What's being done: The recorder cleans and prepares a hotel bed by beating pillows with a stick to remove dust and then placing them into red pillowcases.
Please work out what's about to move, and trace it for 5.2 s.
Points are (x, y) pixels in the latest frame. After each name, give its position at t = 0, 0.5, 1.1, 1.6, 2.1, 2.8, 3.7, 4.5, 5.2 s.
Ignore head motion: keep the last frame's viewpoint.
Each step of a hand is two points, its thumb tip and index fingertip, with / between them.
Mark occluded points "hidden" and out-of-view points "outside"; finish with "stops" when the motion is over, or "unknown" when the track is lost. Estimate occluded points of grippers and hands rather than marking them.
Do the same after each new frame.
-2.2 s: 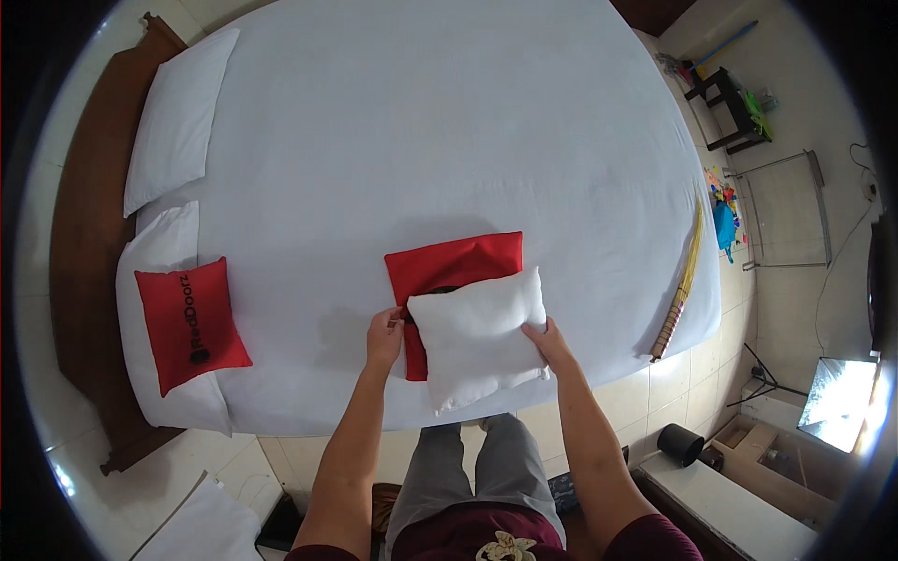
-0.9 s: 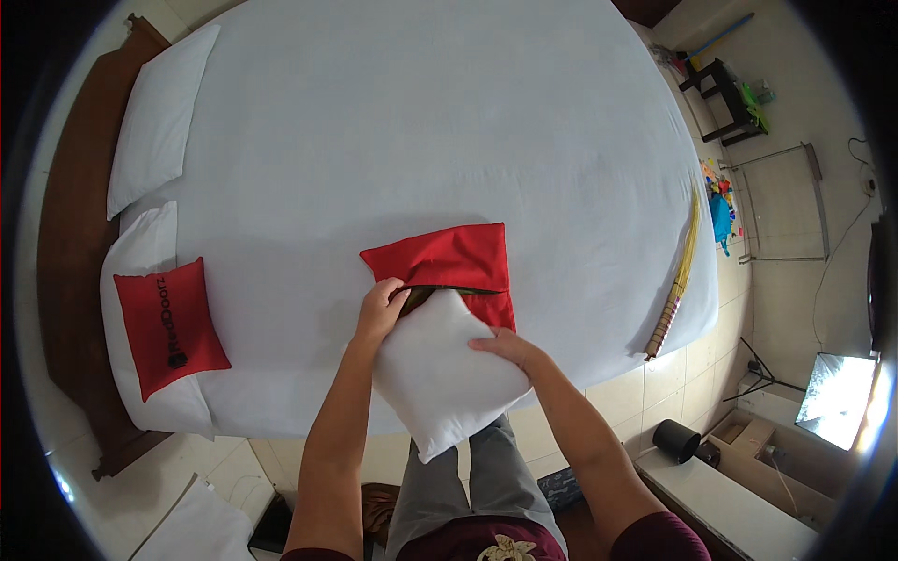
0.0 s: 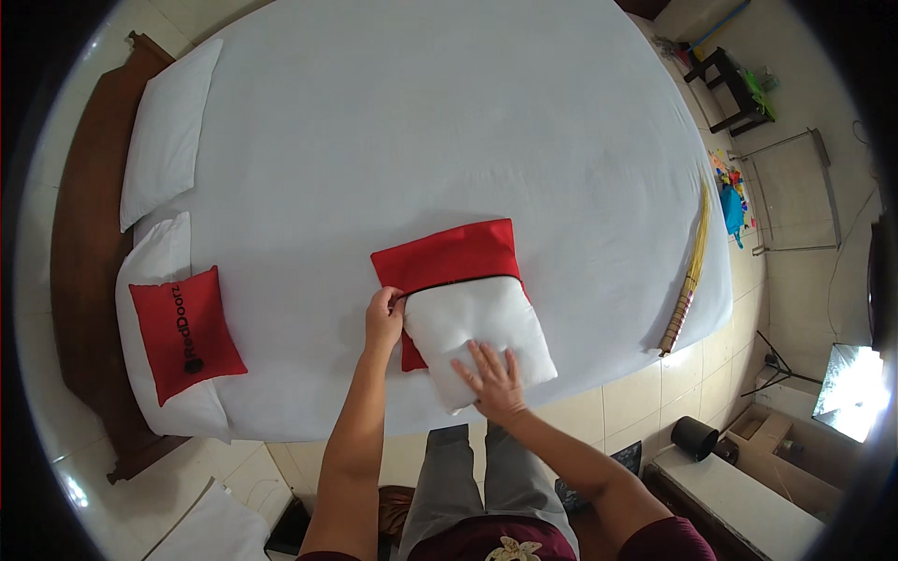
white square cushion insert: (474, 334) (489, 323) (480, 330) (497, 352) (462, 354) (471, 330) (493, 301) stops
left hand: (401, 299)/(400, 294) (410, 316)/(409, 314) (402, 306)/(398, 302) (401, 306)/(395, 297) (425, 283)/(426, 273) (406, 300)/(404, 297) (410, 312)/(406, 312) (410, 299)/(408, 296) (422, 318)/(420, 316)
right hand: (478, 390)/(455, 361) (504, 366)/(491, 330) (544, 337)/(583, 335) (542, 361)/(547, 340) (502, 322)/(496, 302) (460, 367)/(449, 344) (513, 328)/(499, 308) (488, 335)/(466, 316) (473, 329)/(452, 298)

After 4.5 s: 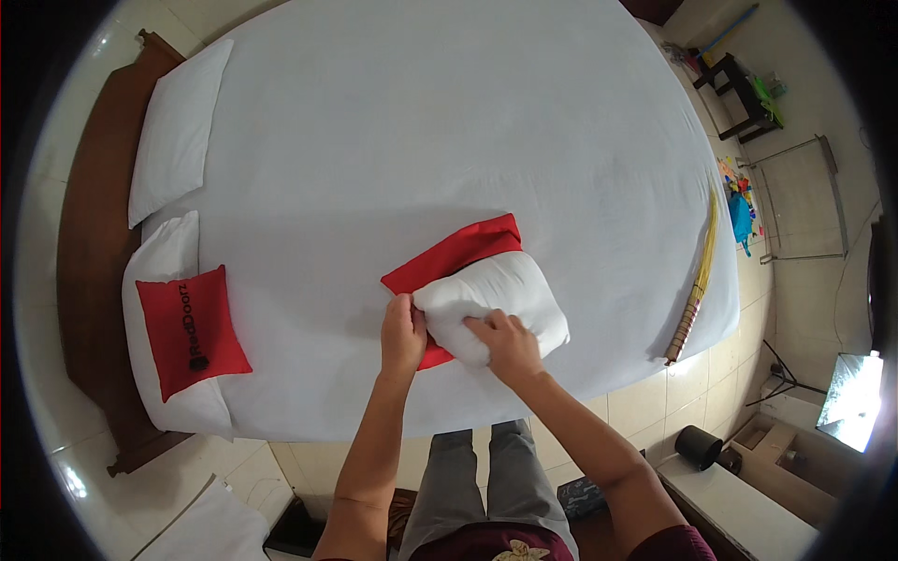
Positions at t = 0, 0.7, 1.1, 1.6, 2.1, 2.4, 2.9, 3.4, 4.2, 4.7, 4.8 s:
white square cushion insert: (494, 304) (500, 303) (483, 299) (487, 306) (477, 323) (450, 326) (440, 338) (451, 342) (448, 343) (441, 296) (446, 296)
red zippered cushion cover: (449, 262) (449, 274) (452, 261) (448, 274) (458, 277) (445, 277) (438, 287) (450, 293) (453, 301) (457, 252) (459, 249)
left hand: (415, 305)/(413, 301) (427, 324)/(425, 321) (418, 326)/(418, 321) (444, 374)/(450, 377) (443, 385)/(425, 369) (496, 351)/(471, 314) (482, 363)/(451, 333) (505, 364)/(480, 326) (428, 387)/(422, 378) (433, 331)/(419, 310) (434, 323)/(421, 302)
right hand: (492, 342)/(470, 322) (477, 336)/(457, 304) (475, 337)/(452, 310) (446, 338)/(432, 314) (474, 356)/(472, 319) (510, 326)/(512, 315) (488, 321)/(493, 315) (511, 336)/(514, 332) (459, 384)/(443, 363) (471, 313)/(445, 288) (456, 315)/(432, 289)

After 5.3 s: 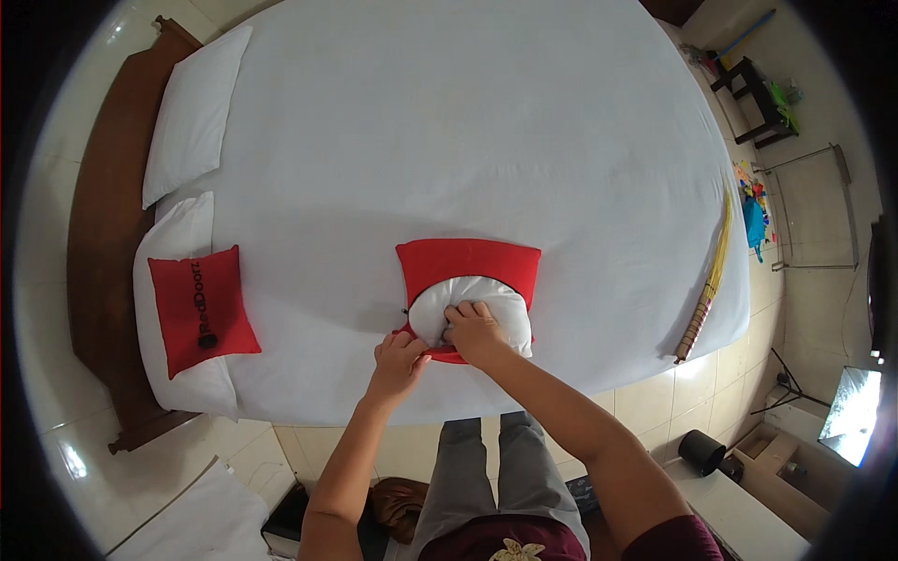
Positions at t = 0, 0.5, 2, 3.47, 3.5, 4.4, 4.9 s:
white square cushion insert: (470, 309) (475, 317) (478, 345) (511, 308) (511, 307) (507, 302) (507, 282)
red zippered cushion cover: (467, 271) (469, 276) (499, 318) (498, 295) (498, 295) (517, 311) (530, 275)
left hand: (426, 359)/(425, 351) (442, 355)/(441, 349) (496, 344)/(495, 319) (451, 347)/(449, 336) (456, 350)/(453, 340) (488, 301)/(454, 275) (501, 289)/(472, 265)
right hand: (458, 339)/(447, 336) (484, 389)/(486, 371) (502, 341)/(504, 327) (528, 290)/(554, 268) (527, 290)/(553, 268) (519, 308)/(518, 297) (520, 278)/(527, 269)

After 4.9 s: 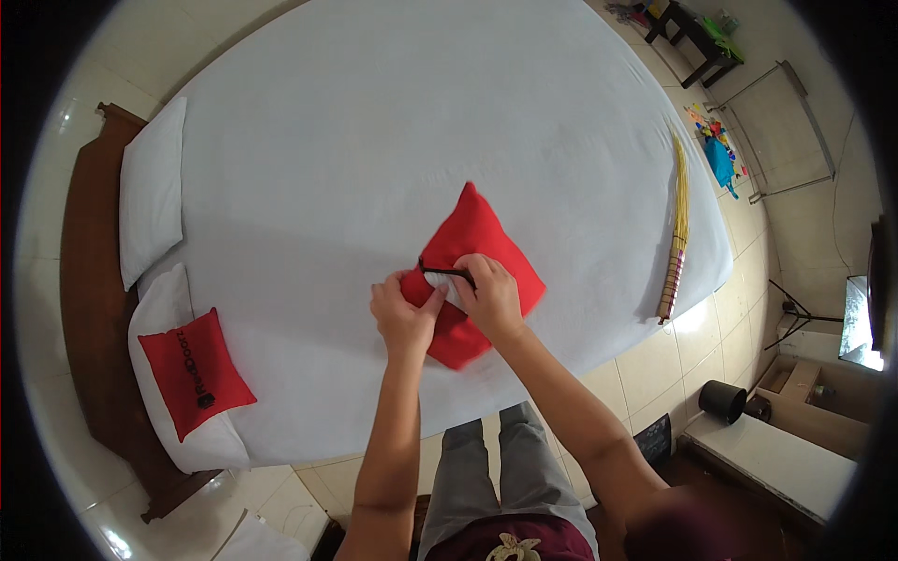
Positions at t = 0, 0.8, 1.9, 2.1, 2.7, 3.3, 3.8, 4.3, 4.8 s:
white square cushion insert: (448, 286) hidden hidden (519, 297) (518, 277) (531, 270) (527, 275) (479, 282) hidden
red zippered cushion cover: (470, 273) (463, 253) (492, 281) (485, 279) (482, 279) (488, 270) (489, 282) (437, 292) (432, 293)
left hand: (446, 294)/(414, 277) (429, 277)/(412, 263) (481, 306)/(457, 311) (467, 293)/(451, 311) (462, 290)/(457, 309) (485, 285)/(481, 300) (475, 288)/(465, 310) (413, 315)/(405, 302) (401, 303)/(395, 304)
right hand: (459, 279)/(463, 269) (442, 278)/(456, 269) (489, 321)/(490, 324) (478, 305)/(483, 307) (485, 297)/(491, 298) (497, 286)/(503, 289) (526, 279)/(526, 284) (445, 300)/(449, 299) (469, 281)/(475, 279)

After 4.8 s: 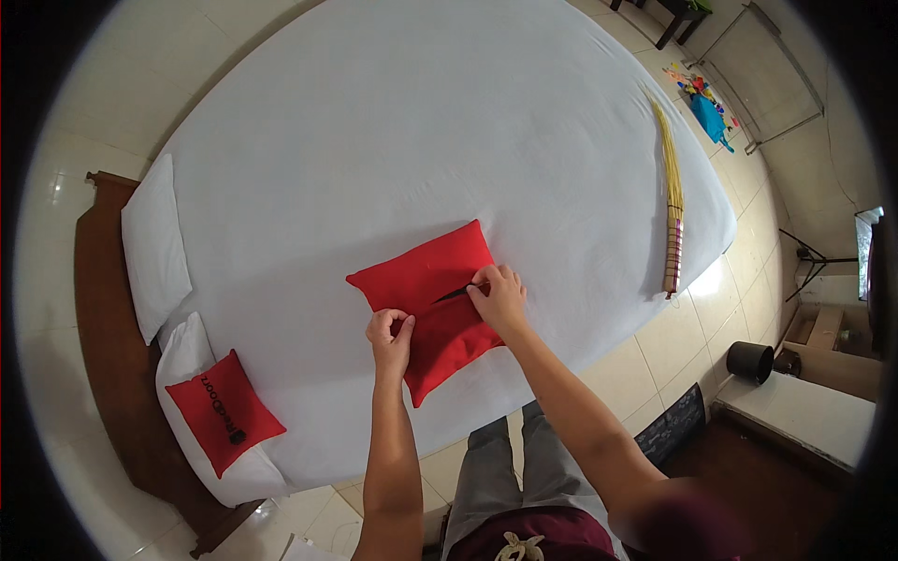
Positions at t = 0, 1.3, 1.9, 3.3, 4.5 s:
red zippered cushion cover: (436, 304) (441, 304) (455, 294) (447, 296) (499, 324)
left hand: (408, 318)/(403, 320) (409, 317)/(406, 323) (434, 302)/(429, 306) (435, 312)/(431, 319) (469, 313)/(464, 322)
right hand: (470, 287)/(475, 284) (481, 322)/(493, 324) (513, 253)/(509, 265) (471, 279)/(472, 276) (645, 222)/(641, 217)

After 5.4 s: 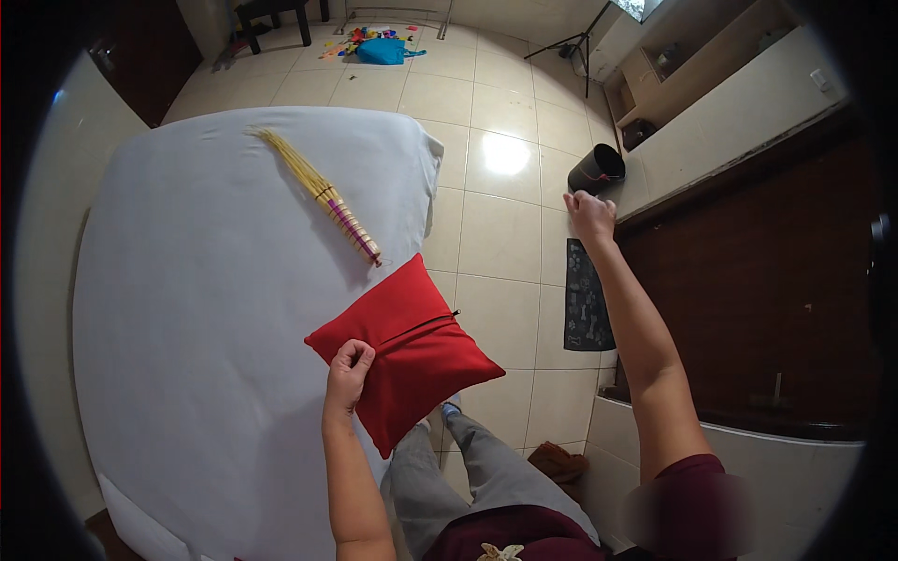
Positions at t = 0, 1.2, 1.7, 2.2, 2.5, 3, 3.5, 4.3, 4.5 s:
red zippered cushion cover: (404, 352) (259, 434) (261, 421) (267, 428) (272, 422) (242, 366) (242, 358) stops
yellow stick broom: (324, 195) (324, 195) (324, 195) (324, 195) (324, 195) (267, 244) (261, 393) (247, 302) (285, 262)
left hand: (372, 349)/(371, 356) (273, 424)/(276, 427) (277, 418)/(275, 423) (302, 451)/(283, 456) (289, 450)/(288, 453) (275, 403)/(271, 412) (352, 504)/(349, 517) (321, 466)/(312, 470) (268, 420)/(258, 426)
right hand: (573, 223)/(568, 194) (286, 423)/(283, 416) (297, 370)/(291, 364) (328, 411)/(317, 382) (372, 251)/(363, 220) (352, 295)/(334, 262) (399, 361)/(379, 342) (356, 330)/(344, 306) (368, 309)/(368, 288)

